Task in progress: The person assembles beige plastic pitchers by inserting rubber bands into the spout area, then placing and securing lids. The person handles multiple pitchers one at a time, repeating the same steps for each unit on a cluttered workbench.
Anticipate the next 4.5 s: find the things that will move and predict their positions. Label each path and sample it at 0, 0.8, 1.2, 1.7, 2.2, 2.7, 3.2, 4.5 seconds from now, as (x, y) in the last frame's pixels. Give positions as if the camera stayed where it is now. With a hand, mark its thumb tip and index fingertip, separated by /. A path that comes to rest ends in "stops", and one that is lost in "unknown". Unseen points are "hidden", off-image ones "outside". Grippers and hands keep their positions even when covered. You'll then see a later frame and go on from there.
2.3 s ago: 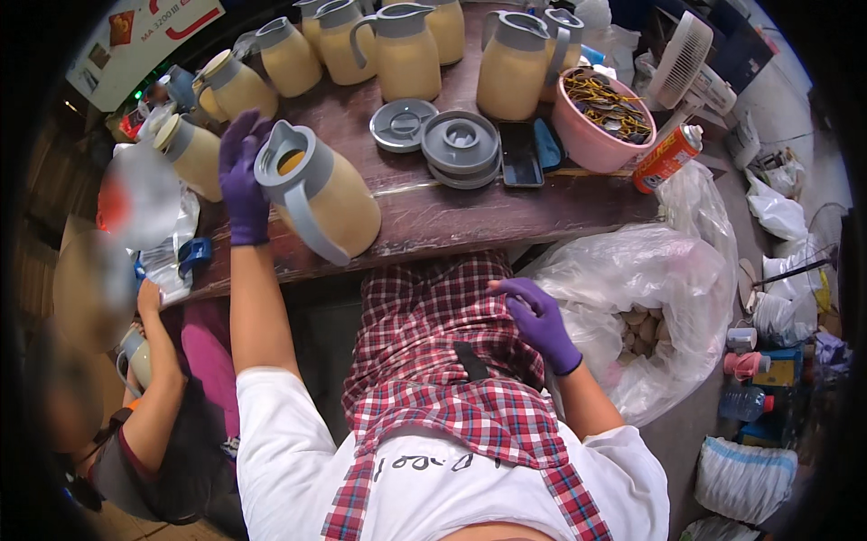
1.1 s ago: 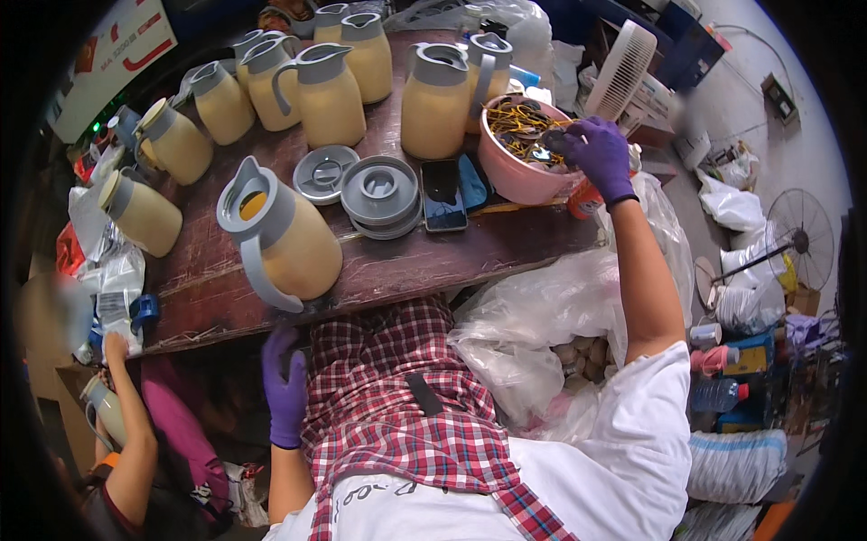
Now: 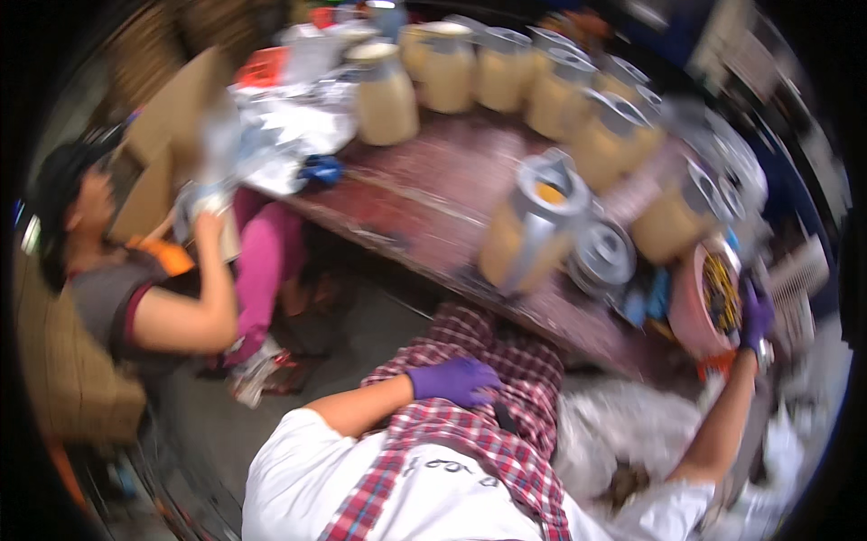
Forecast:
round tag with gold elastic string: hidden (757, 290) (597, 342) (526, 346) (575, 241) (534, 192) (485, 196) (447, 175)
left hand: (491, 400)/(502, 389) (531, 394)/(547, 382) (513, 317)/(562, 357) (500, 329)/(516, 339) (478, 220)/(497, 194) (522, 201)/(535, 201) (477, 173)/(495, 178) (408, 191)/(410, 177)
right hand: (750, 288)/(750, 285) (766, 288)/(764, 284) (615, 326)/(608, 317) (537, 329)/(541, 318) (585, 243)/(596, 228) (547, 201)/(548, 189) (537, 221)/(542, 209) (589, 464)/(597, 459)

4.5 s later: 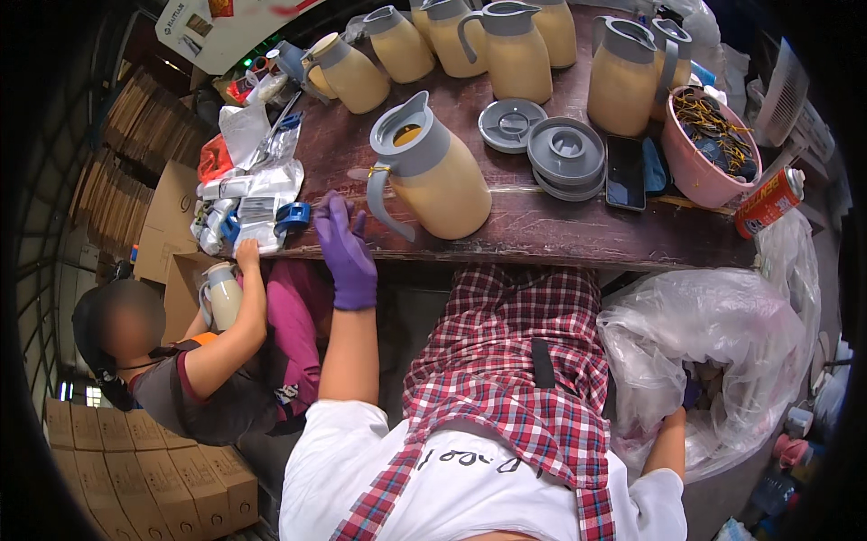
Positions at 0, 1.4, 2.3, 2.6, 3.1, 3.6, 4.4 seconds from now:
beige pitcher with gray handle: (431, 173) (449, 185) (386, 197) (396, 200) (516, 341) (513, 351) (493, 333)
round tag with gold elastic string: (366, 172) hidden hidden hidden (566, 265) (589, 284) (579, 264)
beige pitcher lid: hidden hidden hidden hidden (564, 343) (532, 343) (496, 344)
left hand: (337, 205)/(338, 192) (397, 243)/(391, 224) (336, 233)/(348, 217) (355, 232)/(353, 214) (504, 290)/(511, 279) (536, 286)/(540, 285) (535, 301)/(528, 280)
right hand: (681, 380)/(687, 370) (699, 372)/(690, 380) (665, 393)/(672, 386) (671, 389)/(680, 381) (598, 388)/(606, 298) (608, 385)/(600, 300) (586, 364)/(579, 291)

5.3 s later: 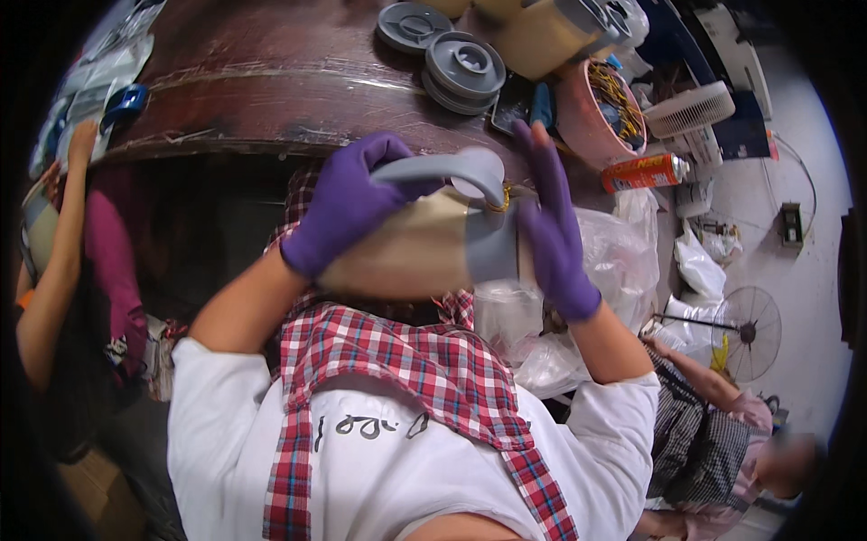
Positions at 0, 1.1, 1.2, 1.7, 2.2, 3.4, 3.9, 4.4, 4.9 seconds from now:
beige pitcher with gray handle: (420, 241) (280, 3) outside outside stops
beige pitcher with gray handle: outside outside outside outside outside (308, 19) stops
round tag with gold elastic string: (478, 170) outside outside hidden hidden hidden hidden hidden hidden
beige pitcher lid: (526, 241) outside outside hidden hidden hidden hidden hidden hidden
round gray plastic lid: (412, 27) (412, 27) (412, 27) (412, 27) (412, 27) (412, 27) (402, 28) (453, 66) (441, 75)
round gray plastic lid: (466, 65) (466, 65) (466, 65) (466, 65) (466, 65) (461, 58) (505, 48) (520, 26) outside
left hand: (433, 199)/(426, 181) (219, 57)/(214, 39) (211, 46)/(203, 37) outside outside (362, 57)/(380, 23) (406, 64)/(412, 49) (437, 107)/(453, 85) (428, 122)/(442, 101)
right hand: (488, 238)/(488, 176) (501, 129)/(482, 112) (464, 160)/(446, 148) (398, 221)/(384, 209) (393, 226)/(383, 212) (449, 99)/(453, 62) (499, 87)/(516, 76) (509, 56)/(531, 48) outside

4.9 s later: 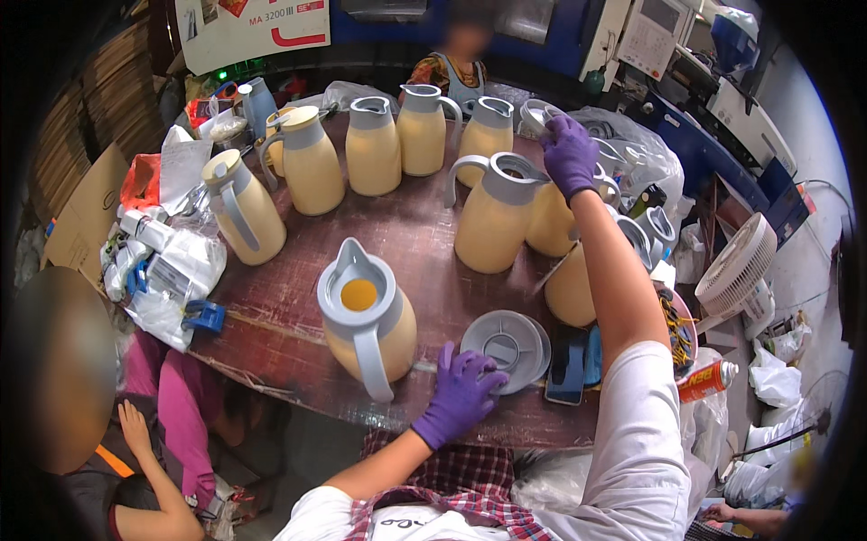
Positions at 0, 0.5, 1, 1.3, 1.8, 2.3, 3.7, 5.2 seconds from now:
round tag with gold elastic string: hidden hidden hidden hidden hidden hidden (458, 470) (378, 259)
round gray plastic lid: (501, 350) (476, 325) (475, 342) (499, 317) (550, 118) hidden hidden hidden
round gray plastic lid: (534, 354) (509, 350) (515, 339) (550, 318) (573, 106) hidden hidden hidden
left hand: (491, 395)/(503, 377) (476, 370)/(467, 346) (461, 363)/(459, 349) (490, 345)/(500, 328) (461, 419)/(469, 405) (461, 422)/(469, 404) (437, 483)/(446, 452) (358, 246)/(372, 237)
right hand: (545, 138)/(548, 125) (530, 368)/(526, 351) (513, 389)/(519, 375) (532, 378)/(542, 352) (578, 127)/(590, 111) (559, 143)/(561, 120) (473, 476)/(470, 460) (456, 364)/(451, 352)

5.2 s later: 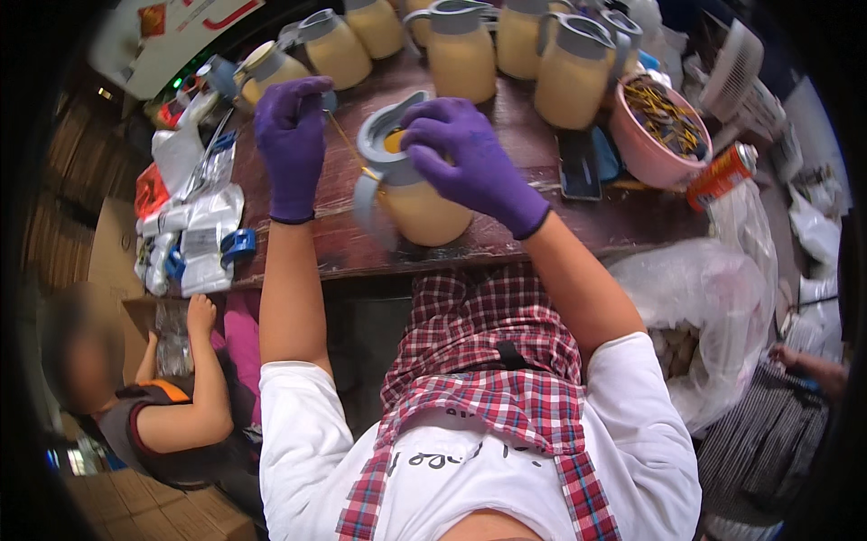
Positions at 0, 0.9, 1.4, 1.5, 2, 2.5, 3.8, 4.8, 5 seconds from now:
beige pitcher with gray handle: (417, 187) (446, 199) (532, 328) (524, 324) (518, 293) (489, 287) (294, 162) (243, 171) (243, 171)
beige pitcher with gray handle: (336, 50) (336, 50) (336, 50) (336, 50) (336, 50) (336, 50) (336, 50) (281, 101) (299, 109)
beige pitcher with gray handle: (375, 24) (375, 24) (375, 24) (375, 24) (375, 24) (375, 24) (375, 24) (329, 92) (356, 90)
round tag with gold elastic string: (329, 103) (461, 231) (526, 303) (527, 295) (560, 287) (551, 304) (276, 170) hidden hidden
beige pitcher lid: hidden hidden (621, 314) (609, 303) (599, 286) (583, 292) (275, 104) (202, 146) (202, 146)
left hand: (311, 100)/(317, 88) (371, 231)/(351, 195) (485, 294)/(485, 278) (487, 291)/(485, 278) (543, 334)/(529, 291) (521, 331)/(526, 300) (283, 208)/(272, 199) (271, 82)/(256, 89) (272, 102)/(259, 106)
right hand: (415, 150)/(412, 146) (628, 332)/(647, 334) (630, 322)/(611, 268) (616, 310)/(593, 267) (625, 258)/(598, 240) (566, 277)/(564, 244) (555, 258)/(541, 251) (520, 316)/(521, 312) (518, 292)/(508, 291)

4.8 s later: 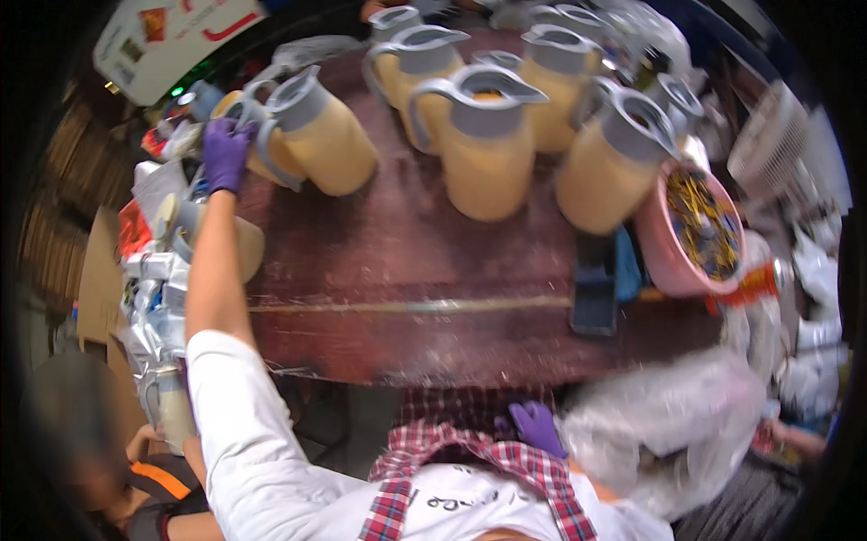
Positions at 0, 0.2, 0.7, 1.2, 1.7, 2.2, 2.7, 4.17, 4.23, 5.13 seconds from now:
beige pitcher with gray handle: (264, 146) (280, 169) (387, 342) (415, 329) stops
beige pitcher with gray handle: (322, 135) (353, 142) (401, 162) (401, 162) (401, 162) (401, 162) (401, 162) (401, 162) (401, 162) hidden
round tag with gold elastic string: hidden hidden hidden (737, 220) (756, 224) (475, 383) (474, 363) (378, 316) (375, 314) (327, 326)
left hand: (252, 122)/(236, 127) (248, 155)/(234, 158) (300, 314)/(315, 296) (302, 254)/(320, 213) (450, 428)/(462, 411) (434, 413)/(455, 405) (369, 370)/(381, 356) (346, 351)/(325, 309) (356, 355)/(340, 323) (384, 490)/(391, 481)
right hand: (509, 418)/(511, 413) (510, 408)/(501, 401) (718, 320)/(719, 300) (743, 235)/(746, 227) (768, 248)/(757, 230) (479, 412)/(469, 398) (481, 372)/(474, 355) (402, 368)/(409, 346) (390, 363)/(395, 340) (546, 484)/(544, 471)

